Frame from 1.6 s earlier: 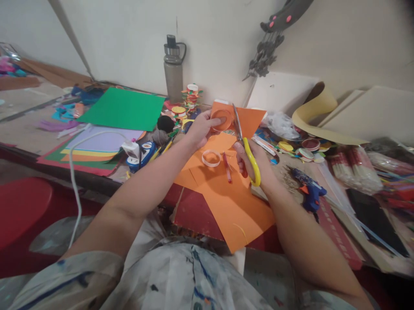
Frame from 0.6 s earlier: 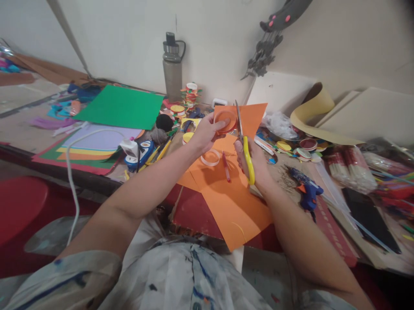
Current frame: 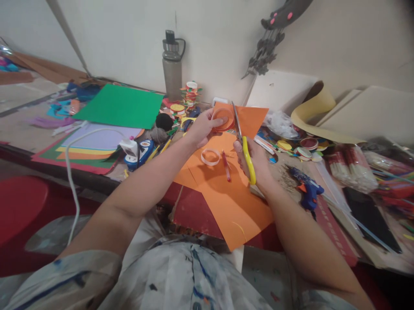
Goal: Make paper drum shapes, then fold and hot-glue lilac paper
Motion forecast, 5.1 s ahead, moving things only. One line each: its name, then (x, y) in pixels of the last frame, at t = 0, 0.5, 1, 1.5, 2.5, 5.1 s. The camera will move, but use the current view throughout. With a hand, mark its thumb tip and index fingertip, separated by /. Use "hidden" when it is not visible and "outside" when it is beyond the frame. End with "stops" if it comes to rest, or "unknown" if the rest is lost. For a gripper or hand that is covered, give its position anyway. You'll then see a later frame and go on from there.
small orange paper piece: (252, 120) (254, 125) (251, 129) (249, 132) (247, 136) (234, 120)
left hand: (230, 120)/(225, 115) (233, 125)/(228, 119) (231, 126)/(226, 120) (226, 119)/(221, 118) (232, 120)/(220, 118) (228, 129)/(221, 119)

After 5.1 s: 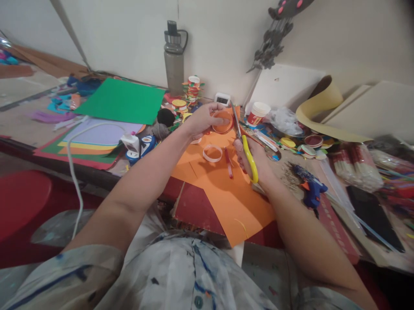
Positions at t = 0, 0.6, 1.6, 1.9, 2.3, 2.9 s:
left hand: (231, 125)/(224, 114) (232, 114)/(226, 113) (234, 121)/(228, 117) (237, 124)/(229, 118) stops

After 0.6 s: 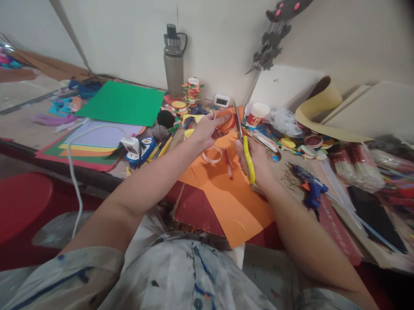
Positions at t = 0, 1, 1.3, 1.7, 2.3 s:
left hand: (232, 115)/(226, 115) (233, 122)/(227, 118) (236, 125)/(228, 119) stops

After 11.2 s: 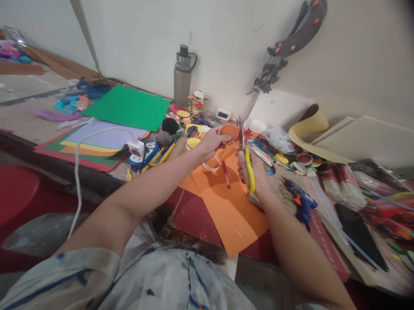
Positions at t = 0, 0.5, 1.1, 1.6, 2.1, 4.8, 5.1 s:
left hand: (237, 137)/(234, 132) (237, 136)/(235, 132) (236, 136)/(233, 132) (237, 134)/(233, 131) (236, 135)/(232, 132) (234, 134)/(230, 129) (228, 132)/(227, 127)

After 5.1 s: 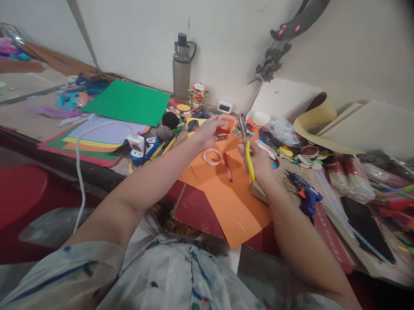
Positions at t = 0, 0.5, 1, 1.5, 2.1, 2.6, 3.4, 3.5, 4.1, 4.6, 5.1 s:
yellow and red handled scissors: (247, 148) (244, 157) (242, 163) (243, 167) stops
red paper drum with orange top: (225, 126) (223, 120) (229, 132) (239, 143) (231, 150) (218, 154) (216, 159) (216, 158) (198, 150) (197, 153) (197, 153)
white paper cup rim ring: (212, 157) (212, 157) (212, 157) (212, 157) (212, 157) (212, 157) (212, 162) (212, 162) (196, 155) (196, 159) (196, 159)
red paper cup section: hidden (209, 134) (209, 134) (209, 134) (209, 134) (209, 134) (209, 134) (209, 134) (209, 134) (211, 133) (222, 128)
left hand: (229, 124)/(228, 119) (226, 124)/(223, 115) (228, 141)/(230, 128) (237, 130)/(232, 136) (212, 111)/(210, 118) (208, 107)/(208, 114) (188, 96)/(190, 104) (188, 94)/(189, 104) (189, 94)/(190, 104) (184, 87)/(187, 102) (179, 82)/(185, 101)
right hand: (236, 143)/(241, 154) (239, 157)/(248, 154) (240, 154)/(245, 144) (233, 148)/(240, 135) (218, 154)/(224, 139) (212, 158)/(213, 144) (212, 161)/(211, 151) (211, 161)/(211, 150) (193, 155)/(197, 144) (210, 139)/(214, 126) (217, 134)/(226, 120)

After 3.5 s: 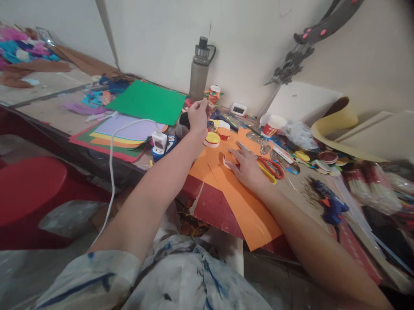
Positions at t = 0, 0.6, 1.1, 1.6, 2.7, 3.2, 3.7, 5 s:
red paper drum with orange top: (232, 158) (214, 149) stops
white paper cup rim ring: (228, 162) (212, 154) (213, 158) stops
red paper cup section: (223, 133) (223, 133) (225, 133) (238, 129) (323, 117) (302, 121) (243, 142) (232, 155)
left hand: (207, 94)/(208, 104) (208, 94)/(209, 104) (205, 87)/(207, 102) (201, 83)/(205, 101) (217, 86)/(218, 102) (280, 202)/(262, 196) unknown
right hand: (226, 161)/(226, 151) (208, 154)/(212, 144) (224, 140)/(229, 127) (233, 134)/(241, 121) (317, 120)/(322, 122) (295, 130)/(312, 123) (238, 147)/(246, 141) (243, 143)/(246, 139)

